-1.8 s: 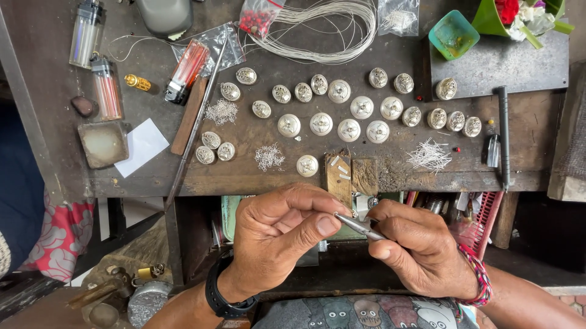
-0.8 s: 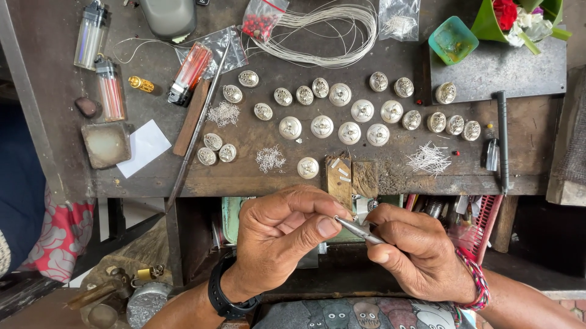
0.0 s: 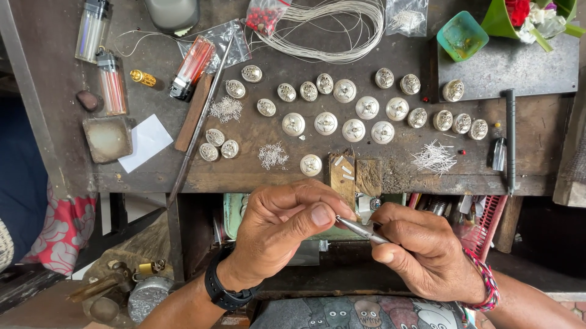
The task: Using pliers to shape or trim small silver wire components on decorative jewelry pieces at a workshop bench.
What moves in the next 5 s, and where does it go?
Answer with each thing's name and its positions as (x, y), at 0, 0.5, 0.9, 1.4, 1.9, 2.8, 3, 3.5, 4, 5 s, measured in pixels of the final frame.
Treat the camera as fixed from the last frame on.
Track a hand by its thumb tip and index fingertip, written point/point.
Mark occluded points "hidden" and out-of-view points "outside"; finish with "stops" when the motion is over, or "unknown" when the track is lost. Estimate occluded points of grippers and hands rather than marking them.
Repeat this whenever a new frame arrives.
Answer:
small silver wire piece: (337, 217) (338, 217) (341, 216) (340, 216) (329, 212) (325, 213) (326, 212) (324, 209) (332, 214) (329, 216)
left hand: (330, 212)/(344, 212) (331, 212)/(345, 215) (334, 216)/(344, 209) (336, 217)/(344, 212) (319, 205)/(316, 193) (315, 206)/(313, 190) (316, 204)/(314, 189) (318, 209)/(323, 200) (323, 206)/(331, 202) (318, 211)/(321, 208)
right hand: (380, 251)/(394, 255) (380, 252)/(391, 252) (385, 251)/(392, 258) (382, 251)/(399, 257) (375, 247)/(385, 258) (376, 250)/(365, 275) (376, 250)/(366, 276) (387, 246)/(406, 270) (389, 244)/(404, 273) (376, 252)/(376, 285)

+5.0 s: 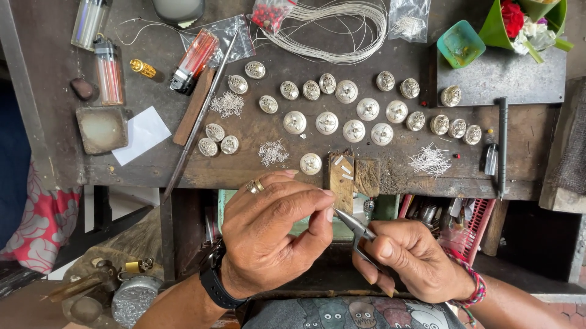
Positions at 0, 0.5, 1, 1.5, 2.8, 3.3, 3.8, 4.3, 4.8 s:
steel needle-nose pliers: (360, 228) (360, 230) (354, 228) (356, 228) (357, 212) (357, 214) (358, 215) (355, 214) (355, 211)
small silver wire piece: (333, 208) (332, 209) (329, 208) (330, 210) (333, 193) (332, 195) (334, 197) (329, 197) (331, 193)
left hand: (325, 202)/(329, 198) (324, 214)/(328, 193) (323, 202)/(328, 206) (323, 203)/(327, 209) (328, 199)/(335, 196) (326, 199)/(333, 199) (329, 201)/(336, 200) (324, 196)/(329, 197) (324, 189)/(330, 191)
right hand: (379, 245)/(375, 279) (379, 247)/(368, 277) (375, 244)/(382, 268) (373, 243)/(377, 273) (377, 237)/(371, 229) (376, 238)/(369, 236) (377, 236)/(374, 240) (372, 235)/(374, 237) (372, 234)/(372, 228)

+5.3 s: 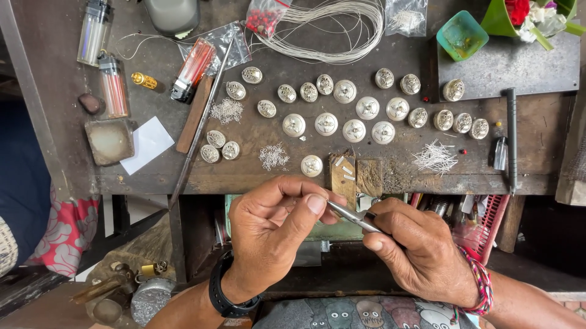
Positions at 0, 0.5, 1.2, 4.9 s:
steel needle-nose pliers: (355, 218) (365, 222) (367, 227) outside
small silver wire piece: (327, 202) (335, 206) (336, 210) hidden
left hand: (320, 199)/(327, 200) (331, 209)/(342, 201) (333, 211)/(342, 204) unknown
right hand: (373, 239)/(376, 234) (386, 244)/(380, 243) (383, 249)/(386, 245) outside/(580, 221)

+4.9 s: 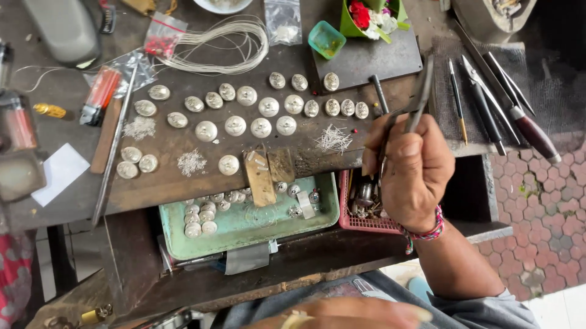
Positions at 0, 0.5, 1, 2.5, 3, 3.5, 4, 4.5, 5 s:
steel needle-nose pliers: (417, 111) (405, 66) (333, 118) (326, 124) (319, 127) (359, 108) (374, 98) (346, 184) (252, 178)
small silver wire piece: hidden hidden hidden hidden hidden (332, 123) (320, 145) (282, 195) (205, 163)
right hand: (405, 138)/(393, 150) (376, 107)/(399, 111) (351, 118)/(362, 122) (349, 118)/(352, 125) (341, 120)/(345, 126) (341, 121)/(365, 121) (329, 141)/(366, 136) (295, 194)/(323, 182) (272, 190)/(280, 207)

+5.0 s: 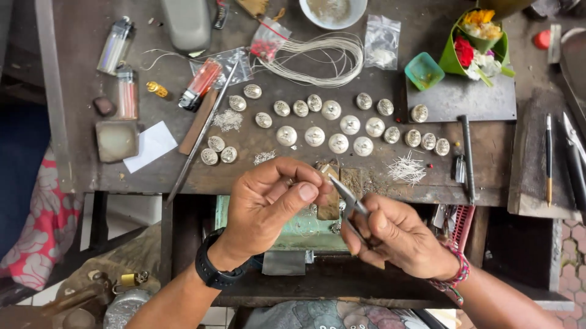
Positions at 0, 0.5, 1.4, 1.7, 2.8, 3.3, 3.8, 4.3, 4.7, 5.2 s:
steel needle-nose pliers: (352, 201) (345, 218) (346, 222) (346, 220) (349, 219) (348, 216) (346, 217) (351, 218) (350, 215) (349, 213)
small silver wire piece: (325, 182) (323, 198) (324, 205) (324, 206) (326, 207) (326, 202) (322, 202) (328, 206) (326, 203) (325, 198)
left hand: (312, 190)/(319, 183) (313, 200)/(322, 194) (318, 207)/(321, 199) (316, 206)/(320, 201) (318, 208)/(324, 200) (319, 208)/(319, 201) (313, 204)/(319, 201) (321, 207)/(328, 201) (322, 206)/(328, 196) (320, 202)/(326, 196)
right hand: (376, 219)/(372, 235) (367, 226)/(372, 249) (368, 231)/(375, 252) (362, 235)/(371, 250) (368, 232)/(370, 254) (360, 232)/(370, 244) (356, 233)/(363, 237) (369, 233)/(381, 250) (357, 231)/(365, 219) (351, 226)/(365, 216)

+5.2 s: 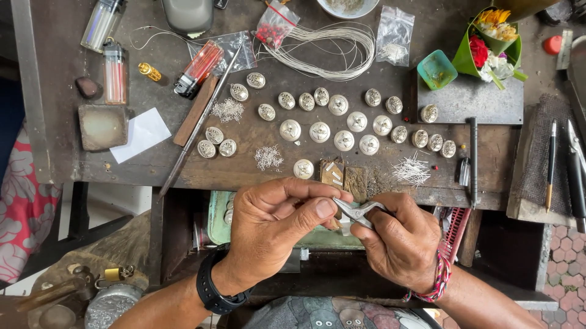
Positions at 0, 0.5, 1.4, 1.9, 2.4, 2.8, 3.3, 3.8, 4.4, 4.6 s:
steel needle-nose pliers: (355, 214) (363, 217) (378, 218) (364, 218) (357, 218) stops
small silver wire piece: (333, 199) (334, 203) (347, 209) (339, 203) (335, 199) (335, 198) (334, 201) (334, 198) stops
left hand: (332, 205)/(338, 198) (331, 204)/(337, 202) (345, 216)/(352, 204) (340, 208)/(346, 199) (337, 204)/(340, 197) (332, 198)/(343, 196) (333, 200)/(340, 199) (331, 200)/(340, 195) (323, 191)/(333, 195) (325, 191)/(335, 195)
right hand: (358, 229)/(371, 218) (382, 236)/(381, 238) (402, 234)/(399, 236) (380, 238)/(383, 239) (371, 238)/(373, 239) (371, 238)/(373, 238) (370, 238)/(371, 237) (369, 235)/(371, 232) (374, 236)/(344, 255) (375, 235)/(343, 257)

